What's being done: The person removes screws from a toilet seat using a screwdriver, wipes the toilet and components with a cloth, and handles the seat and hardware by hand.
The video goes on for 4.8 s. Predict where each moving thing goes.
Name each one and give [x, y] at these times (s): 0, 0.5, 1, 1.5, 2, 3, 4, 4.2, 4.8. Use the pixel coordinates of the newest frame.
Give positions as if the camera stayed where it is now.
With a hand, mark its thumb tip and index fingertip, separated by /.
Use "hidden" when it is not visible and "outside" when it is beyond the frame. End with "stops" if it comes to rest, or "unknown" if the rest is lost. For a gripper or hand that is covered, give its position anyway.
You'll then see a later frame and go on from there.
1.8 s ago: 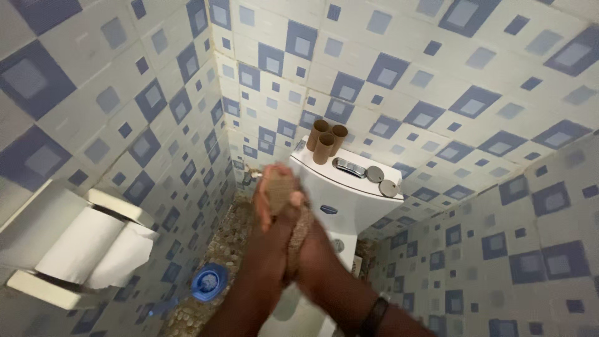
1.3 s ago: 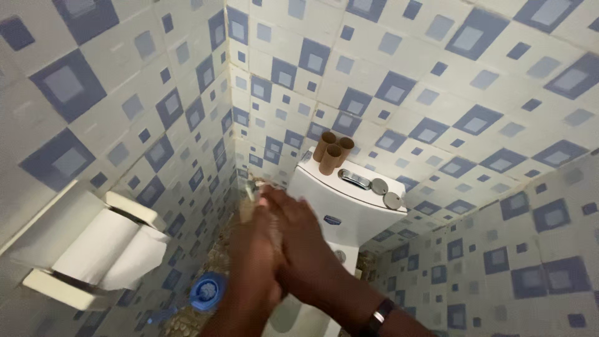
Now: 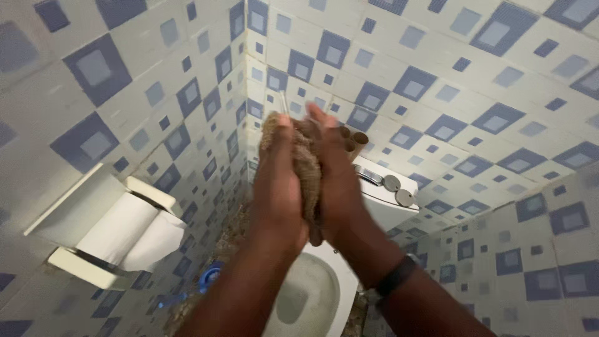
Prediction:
brown cloth: [303, 168] [267, 141] [284, 149] [282, 136] [323, 168] [292, 253] [269, 252] stops
black-handled screwdriver: [285, 105] [226, 85] [261, 88] [234, 91] [309, 109] [273, 216] [274, 248] stops
left hand: [264, 119]/[289, 113] [213, 90]/[254, 91] [253, 106]/[295, 98] [244, 98]/[278, 106] [300, 134]/[334, 133] [291, 228]/[293, 228] [276, 265]/[270, 259] [275, 264]/[267, 258] [272, 261]/[267, 258]
right hand: [337, 127]/[310, 111] [344, 187]/[300, 157] [402, 90]/[316, 85] [296, 213]/[290, 156] [328, 154]/[327, 115] [302, 228]/[291, 231] [308, 234]/[311, 232] stops

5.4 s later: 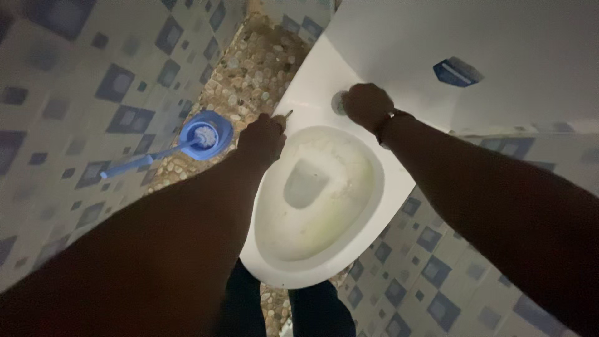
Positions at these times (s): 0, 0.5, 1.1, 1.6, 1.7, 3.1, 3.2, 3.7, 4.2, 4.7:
right hand: [346, 100]/[357, 105] [349, 103]/[357, 103] [353, 109]/[360, 104] [344, 102]/[355, 104] [350, 104]/[353, 97] [379, 109]/[378, 114] [379, 110]/[378, 113] [374, 119]/[379, 121] [372, 114]/[377, 119] [379, 152]/[382, 155]

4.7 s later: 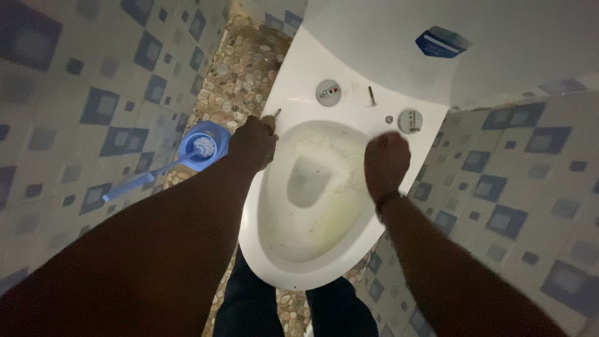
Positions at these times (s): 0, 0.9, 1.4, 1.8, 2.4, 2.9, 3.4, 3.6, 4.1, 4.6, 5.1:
brown cloth: [268, 123] [268, 123] [269, 124] [269, 122] [268, 123] [274, 150] [282, 189] [292, 174] [315, 173] [314, 160] [318, 155]
black-handled screwdriver: [277, 113] [277, 115] [278, 115] [278, 113] [278, 113] [282, 114] [270, 124] [276, 158] [307, 157] [305, 143] [309, 140]
round metal seat hinge mount: [328, 93] [325, 90] [324, 89] [314, 95] [306, 86] stops
left hand: [279, 138]/[261, 132] [277, 136]/[263, 132] [279, 137]/[261, 133] [278, 136]/[261, 130] [278, 136]/[266, 130] [278, 140]/[273, 132] [276, 137]/[286, 147] [270, 136]/[284, 143] [281, 129]/[300, 134] [270, 121]/[284, 119] [290, 118]/[291, 110]
right hand: [376, 140]/[381, 142] [323, 95]/[329, 92] [323, 95]/[326, 96] [314, 102]/[315, 103] [320, 109]/[322, 95] [357, 147]/[357, 134] [292, 178]/[290, 166] [281, 198]/[299, 152] [320, 182]/[326, 154] [333, 167]/[334, 145] [332, 165]/[337, 150]

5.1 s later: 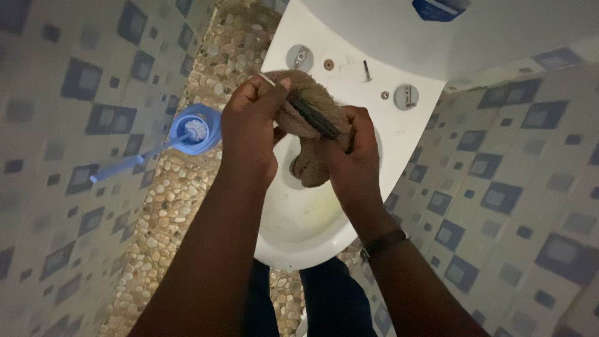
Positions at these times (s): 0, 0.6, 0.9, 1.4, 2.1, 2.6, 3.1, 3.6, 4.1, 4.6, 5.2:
brown cloth: [312, 122] [314, 151] [325, 153] [337, 98] [332, 57] [318, 70] [327, 75] [333, 60] [319, 73] [313, 57] [331, 58]
black-handled screwdriver: [301, 107] [260, 99] [268, 112] [299, 50] [301, 45] [295, 47] stops
left hand: [281, 81]/[282, 75] [237, 77]/[247, 78] [268, 57]/[260, 62] [297, 76]/[297, 42] [293, 69]/[294, 49] [290, 69]/[289, 47] [286, 71]/[286, 50] [278, 68]/[282, 53] stops
right hand: [326, 132]/[331, 116] [339, 128]/[321, 117] [358, 128]/[322, 119] [353, 71]/[342, 74] [326, 61]/[331, 59] [315, 77]/[316, 69] [325, 71]/[335, 63] [329, 61]/[337, 63] [317, 71]/[321, 70] [310, 59]/[310, 63] [330, 52]/[327, 52]

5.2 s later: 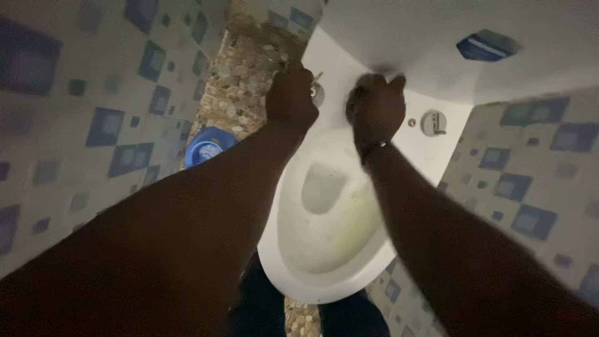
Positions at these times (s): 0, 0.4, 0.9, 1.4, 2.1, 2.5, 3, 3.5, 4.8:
brown cloth: [360, 94] [358, 90] [354, 93] [356, 133] [357, 118] [351, 100] [351, 96] [333, 106] [329, 138]
black-handled screwdriver: [317, 78] [323, 81] [319, 81] [316, 99] [312, 127] [314, 131] [313, 144] [316, 150] [296, 147]
round metal seat hinge mount: [315, 95] [315, 95] [315, 95] [313, 84] [333, 77] hidden hidden hidden [317, 97]
left hand: [305, 99]/[308, 87] [309, 96]/[313, 89] [312, 110]/[310, 84] [317, 106]/[307, 69] [328, 76]/[325, 80] [343, 77]/[343, 90] [338, 89]/[341, 95] [328, 96]/[339, 99] [305, 96]/[317, 103]
right hand: [359, 88]/[355, 87] [359, 87]/[365, 89] [352, 92]/[355, 97] [362, 110]/[357, 113] [376, 103]/[372, 98] [362, 84]/[368, 74] [367, 76]/[366, 69] [339, 103]/[334, 93] [339, 124]/[333, 123]

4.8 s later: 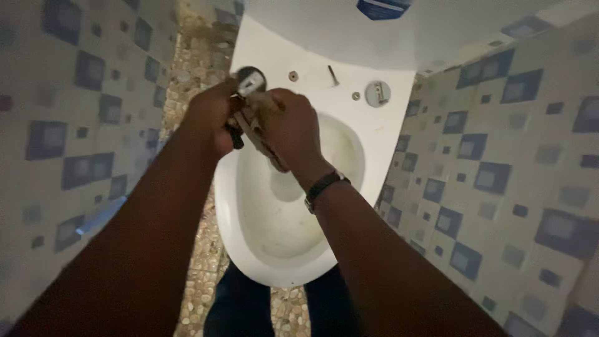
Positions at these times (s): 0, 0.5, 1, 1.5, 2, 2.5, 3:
brown cloth: [262, 120] [285, 55] [265, 91] [265, 111] [275, 153] [240, 128] [264, 81]
black-handled screwdriver: [234, 134] [251, 127] [249, 136] [239, 145] [228, 155] [208, 161] [197, 160]
round metal seat hinge mount: [249, 82] [270, 66] [261, 83] [252, 99] [244, 114] [213, 116] [200, 113]
left hand: [233, 82]/[248, 88] [260, 69]/[270, 80] [255, 94]/[257, 101] [243, 93]/[254, 100] [232, 104]/[243, 112] [192, 106]/[213, 113] [180, 102]/[203, 108]
right hand: [267, 105]/[265, 105] [273, 65]/[285, 56] [258, 98]/[260, 84] [257, 104]/[254, 96] [268, 140]/[273, 136] [237, 118]/[247, 111] [267, 76]/[270, 70]

